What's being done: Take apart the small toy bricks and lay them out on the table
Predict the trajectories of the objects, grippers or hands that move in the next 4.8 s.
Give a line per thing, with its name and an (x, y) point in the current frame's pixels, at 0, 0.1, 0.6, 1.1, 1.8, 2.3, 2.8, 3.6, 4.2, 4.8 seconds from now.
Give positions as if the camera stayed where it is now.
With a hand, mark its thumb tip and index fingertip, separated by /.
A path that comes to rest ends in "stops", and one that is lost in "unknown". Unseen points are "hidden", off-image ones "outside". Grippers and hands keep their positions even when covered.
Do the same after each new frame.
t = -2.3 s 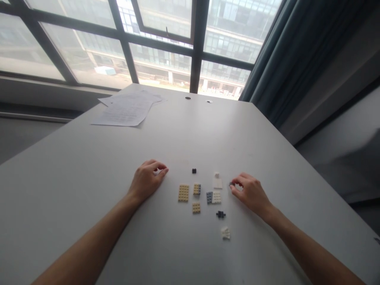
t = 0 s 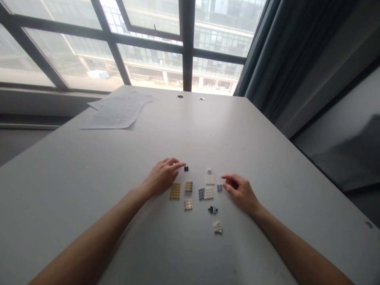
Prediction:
black square brick: (186, 169) (186, 169) (217, 192) (225, 201) stops
large tan brick block: (175, 192) (175, 192) (175, 192) (175, 192) (175, 192) (176, 191) (189, 169) (231, 169) stops
tan and grey brick block: (189, 187) (189, 187) (189, 187) (189, 187) (189, 187) (189, 187) (189, 187) (189, 187) (189, 187) (240, 161)
left hand: (177, 171)/(186, 166) (182, 169)/(191, 167) (216, 196)/(214, 192) (205, 192)/(201, 192) (165, 204)/(167, 187) (178, 197)/(182, 184) (193, 174)/(193, 163) (237, 165)/(235, 153) (161, 185)/(162, 180) (162, 187)/(165, 186)
right hand: (225, 184)/(222, 180) (225, 184)/(222, 180) (230, 177)/(228, 175) (232, 177)/(229, 174) (230, 178)/(228, 175) (230, 178)/(228, 176) (243, 185)/(240, 183) (249, 180)/(246, 180) (192, 194)/(188, 183) (239, 166)/(236, 160)

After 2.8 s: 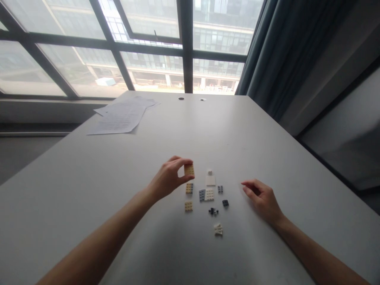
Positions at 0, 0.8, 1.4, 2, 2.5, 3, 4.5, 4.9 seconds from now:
large tan brick block: (189, 170) (232, 170) stops
tan and grey brick block: (189, 188) (189, 188) (189, 188) (241, 162) (245, 169) stops
left hand: (193, 176)/(193, 164) (237, 166)/(236, 154) (162, 187)/(163, 182) (163, 189)/(166, 188) (165, 193)/(167, 187) (190, 211)/(192, 204) (172, 191)/(173, 186) (171, 193)/(174, 190)
right hand: (244, 186)/(242, 184) (251, 180)/(248, 181) (193, 196)/(188, 184) (240, 167)/(237, 161) (246, 172)/(241, 168) (256, 182)/(253, 175) (235, 186)/(231, 180) (213, 186)/(209, 180)

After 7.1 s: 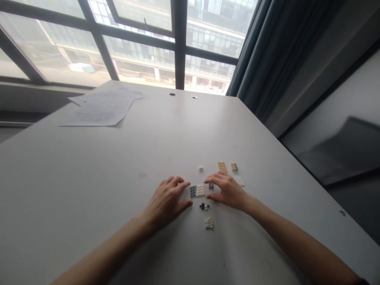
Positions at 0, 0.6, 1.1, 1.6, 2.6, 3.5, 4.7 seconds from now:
grey brick block: (193, 191) (194, 190) (193, 190) (192, 190) (195, 187) (234, 194) (237, 194)
white studded brick block: (201, 190) (201, 191) (201, 191) (200, 189) (213, 189) (246, 195) (245, 194)
left hand: (190, 201)/(191, 187) (194, 195)/(194, 188) (194, 195)/(193, 188) (192, 195)/(192, 188) (196, 193)/(195, 185) (236, 201)/(232, 195) (240, 202)/(236, 191)
right hand: (208, 196)/(205, 185) (203, 194)/(198, 190) (202, 193)/(198, 189) (200, 193)/(195, 190) (213, 192)/(212, 190) (246, 199)/(243, 194) (247, 197)/(244, 193)

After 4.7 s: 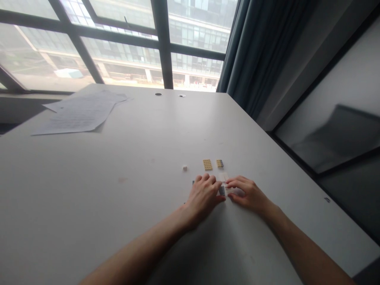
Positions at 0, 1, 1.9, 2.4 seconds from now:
small white brick: (185, 168) (217, 171) (223, 173) (223, 173)
left hand: (224, 199)/(221, 188) (216, 173)/(216, 173) (193, 178)/(193, 178) (184, 209)/(187, 204)
right hand: (232, 193)/(228, 190) (237, 180)/(234, 178) (234, 183)/(231, 181) (204, 199)/(201, 192)

